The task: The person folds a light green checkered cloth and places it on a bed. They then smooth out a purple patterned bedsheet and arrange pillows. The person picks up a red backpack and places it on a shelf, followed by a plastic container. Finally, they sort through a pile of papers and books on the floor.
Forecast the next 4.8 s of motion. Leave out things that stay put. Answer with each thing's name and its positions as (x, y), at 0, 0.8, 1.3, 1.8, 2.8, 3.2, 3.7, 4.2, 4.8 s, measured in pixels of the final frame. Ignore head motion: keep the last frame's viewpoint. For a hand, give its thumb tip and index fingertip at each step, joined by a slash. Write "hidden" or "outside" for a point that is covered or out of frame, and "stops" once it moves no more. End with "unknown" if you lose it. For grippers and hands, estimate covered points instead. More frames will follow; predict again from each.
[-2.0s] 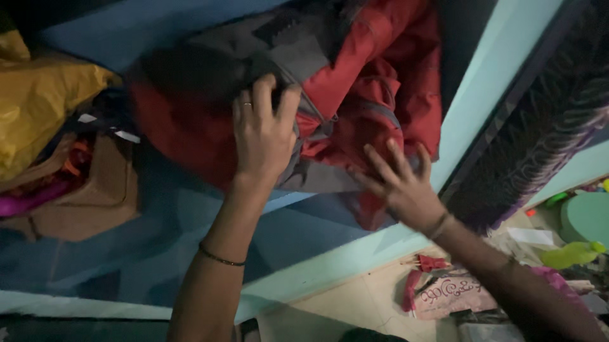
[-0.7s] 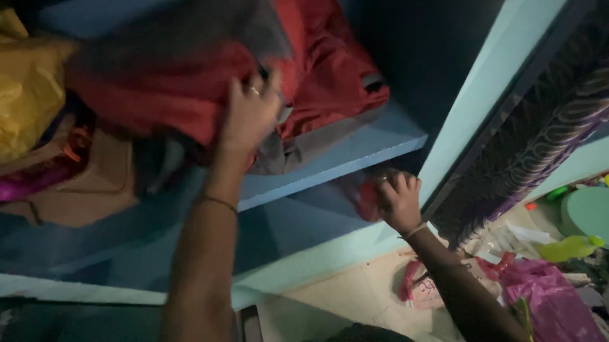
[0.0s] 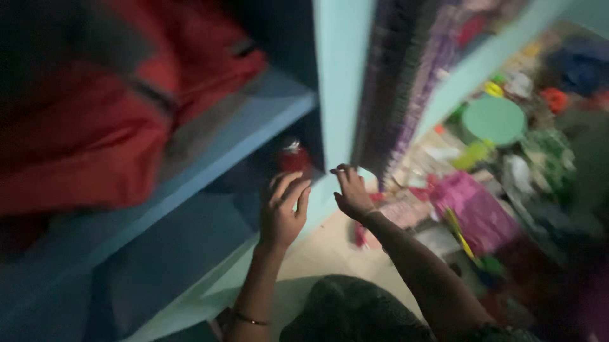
clear plastic container with chargers: (438, 240) (438, 240) (438, 240) (438, 240) (438, 240) (438, 240) (432, 238) (447, 243) (476, 232)
coiled black cable: hidden (455, 269) (455, 269) (455, 269) (455, 269) (455, 269) (453, 274) (451, 264) (482, 267)
left hand: (307, 194)/(307, 183) (474, 266)/(483, 248) (534, 260)/(548, 245) (525, 230)/(536, 217) (426, 249)/(428, 234) (420, 265)/(421, 251) (415, 255)/(416, 248) (424, 263)/(424, 257) (454, 264)/(451, 256)
right hand: (337, 195)/(336, 170) (567, 291)/(591, 276) outside outside (463, 268)/(465, 264) (441, 285)/(450, 275) (445, 278)/(453, 272) (484, 252)/(491, 247) (497, 266)/(492, 261)

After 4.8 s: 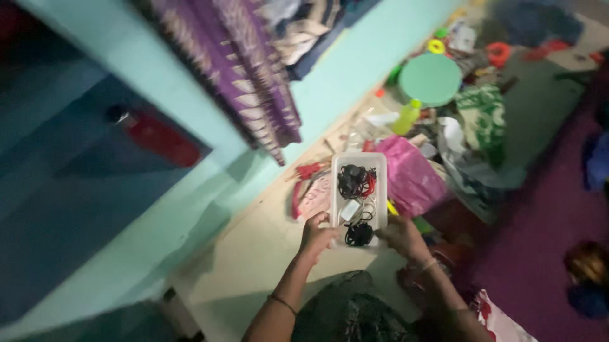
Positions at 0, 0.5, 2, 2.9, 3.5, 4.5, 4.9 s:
clear plastic container with chargers: (359, 199) (256, 222) outside outside outside outside outside
coiled black cable: (359, 234) (272, 258) (30, 76) outside hidden hidden hidden
left hand: (337, 233)/(337, 225) (205, 275)/(202, 270) (23, 71)/(21, 48) (35, 78)/(14, 47) (3, 89)/outside outside (16, 101)/outside
right hand: (376, 232)/(377, 227) (289, 239)/(288, 232) outside/(19, 1) outside outside (37, 14)/outside (124, 123)/(107, 96)

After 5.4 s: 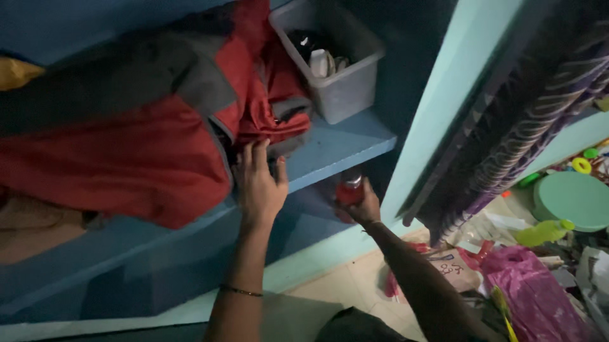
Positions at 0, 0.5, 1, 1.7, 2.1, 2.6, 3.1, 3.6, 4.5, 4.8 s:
red and grey backpack: (157, 119) (154, 116) (154, 119) (138, 127) (168, 121) hidden hidden hidden hidden hidden
red water bottle with steel cap: (349, 195) (374, 220) (321, 88) (310, 75) (310, 108) (310, 108) hidden hidden hidden hidden
left hand: (281, 160)/(267, 141) (285, 160)/(273, 142) (283, 151)/(273, 138) (282, 151)/(269, 132) (278, 153)/(275, 147) (450, 251)/(462, 247) (555, 334)/(567, 324) (555, 330)/(561, 315) (557, 329)/(565, 314) (503, 310)/(509, 296)
right hand: (336, 205)/(355, 180) (366, 251)/(375, 189) (302, 96)/(332, 13) (280, 94)/(342, 33) (329, 163)/(375, 123) (593, 323)/(606, 310) outside outside outside (525, 302)/(531, 296)

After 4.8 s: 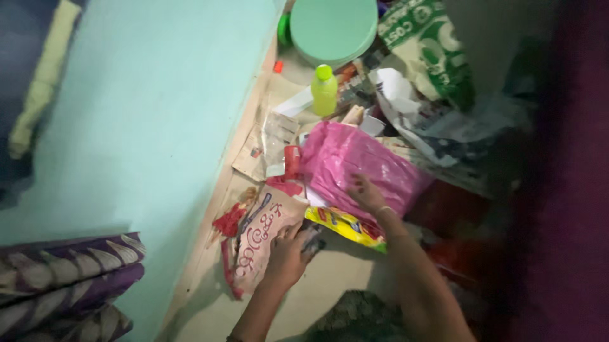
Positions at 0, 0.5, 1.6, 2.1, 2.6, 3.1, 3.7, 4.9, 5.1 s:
pink plastic bag: (362, 173) (361, 176) (321, 165) (324, 170) (332, 169) (283, 161) (286, 176) stops
newspaper stack with red cover page: (447, 199) (447, 199) (447, 199) (447, 199) (447, 199) (425, 191) (424, 188) (373, 193) (364, 194)
left hand: (308, 254)/(306, 230) (291, 185)/(289, 175) (293, 189)/(294, 173) (307, 194)/(308, 185) (302, 186)/(303, 158) (269, 175)/(246, 160) (355, 213)/(351, 188) (362, 209)/(356, 193) (348, 199)/(339, 191)
right hand: (347, 192)/(352, 176) (326, 145)/(320, 141) (343, 151)/(321, 141) (362, 168)/(355, 161) (363, 185)/(356, 181) (419, 184)/(429, 164) (408, 195)/(415, 177) (351, 200)/(353, 189) (362, 188)/(359, 183)

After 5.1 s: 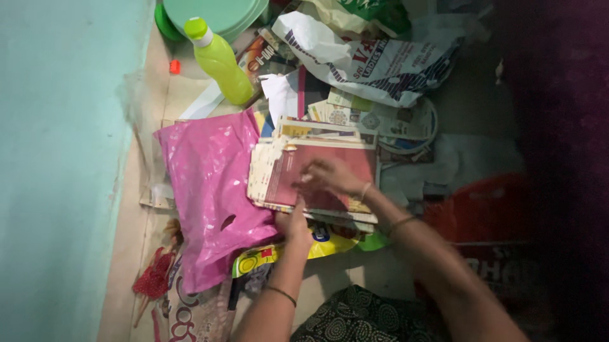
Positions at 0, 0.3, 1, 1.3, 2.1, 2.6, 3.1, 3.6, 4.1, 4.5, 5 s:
newspaper stack with red cover page: (312, 179) (270, 182) (257, 199) (245, 211) (206, 199) stops
folded newspaper with yellow and maroon ad: (324, 131) (329, 154) (323, 148) (278, 140) (234, 170) stops
narrow pale green printed paper: (366, 112) (366, 112) hidden hidden (344, 112) (343, 114) (349, 119) (255, 184) (278, 183) (276, 184) (257, 151)
white embroidery hoop: (409, 128) (409, 128) (409, 128) (409, 128) (409, 128) (409, 128) (409, 128) (409, 128) (409, 128) (375, 128) (275, 152)
small blue table book: hidden hidden hidden hidden hidden hidden (399, 125) (399, 125) (399, 125) (390, 127) (357, 169)
left hand: (303, 197)/(290, 192) (250, 185)/(223, 177) (253, 212)/(222, 199) (223, 199)/(201, 195) (270, 236)/(261, 206) (271, 237)/(264, 210) (271, 238)/(262, 211) (225, 216)/(203, 210) (284, 238)/(278, 211) (295, 227)/(280, 217) (256, 198)/(262, 198)
right hand: (310, 173)/(305, 170) (350, 150)/(352, 126) (347, 129)/(339, 112) (318, 138)/(318, 119) (357, 129)/(356, 122) (354, 128)/(354, 119) (364, 134)/(361, 120) (286, 193)/(268, 194) (377, 144)/(381, 129) (371, 142)/(373, 134) (304, 177)/(292, 178)

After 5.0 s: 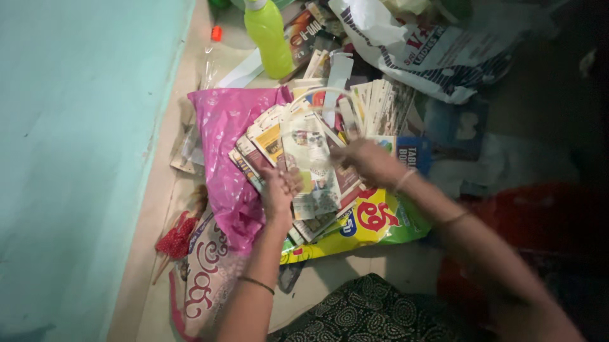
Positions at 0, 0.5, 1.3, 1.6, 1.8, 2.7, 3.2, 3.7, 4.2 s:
white embroidery hoop: (324, 123) (284, 167) (284, 167) (284, 167) (284, 167) hidden hidden hidden hidden
small blue table book: (402, 154) (392, 158) (311, 172) (311, 172) (311, 172) hidden hidden hidden hidden
newspaper bundle with blue picture: (419, 116) (419, 116) (419, 116) (416, 114) (356, 121) (304, 172) (300, 174) (306, 224) (306, 224)
folded newspapers with green and yellow stripe: (353, 118) (353, 118) (353, 118) (353, 118) (353, 118) (407, 114) (356, 120) (316, 164) (317, 166)
white printed plastic bag: (423, 49) (423, 49) (423, 49) (423, 49) (423, 49) (423, 49) (423, 49) (423, 49) (391, 41)
left hand: (286, 174)/(292, 175) (281, 193)/(260, 182) (302, 200)/(291, 180) (306, 198)/(290, 177) (302, 192)/(285, 176) (287, 185)/(257, 168) (274, 180)/(240, 166) (301, 199)/(287, 168) (302, 201)/(288, 169)
right hand: (342, 157)/(330, 156) (374, 174)/(369, 138) (387, 161)/(401, 119) (399, 136)/(397, 129) (348, 145)/(349, 137) (384, 159)/(380, 123) (340, 138)/(340, 122) (373, 116)/(369, 107) (375, 80)/(366, 71)

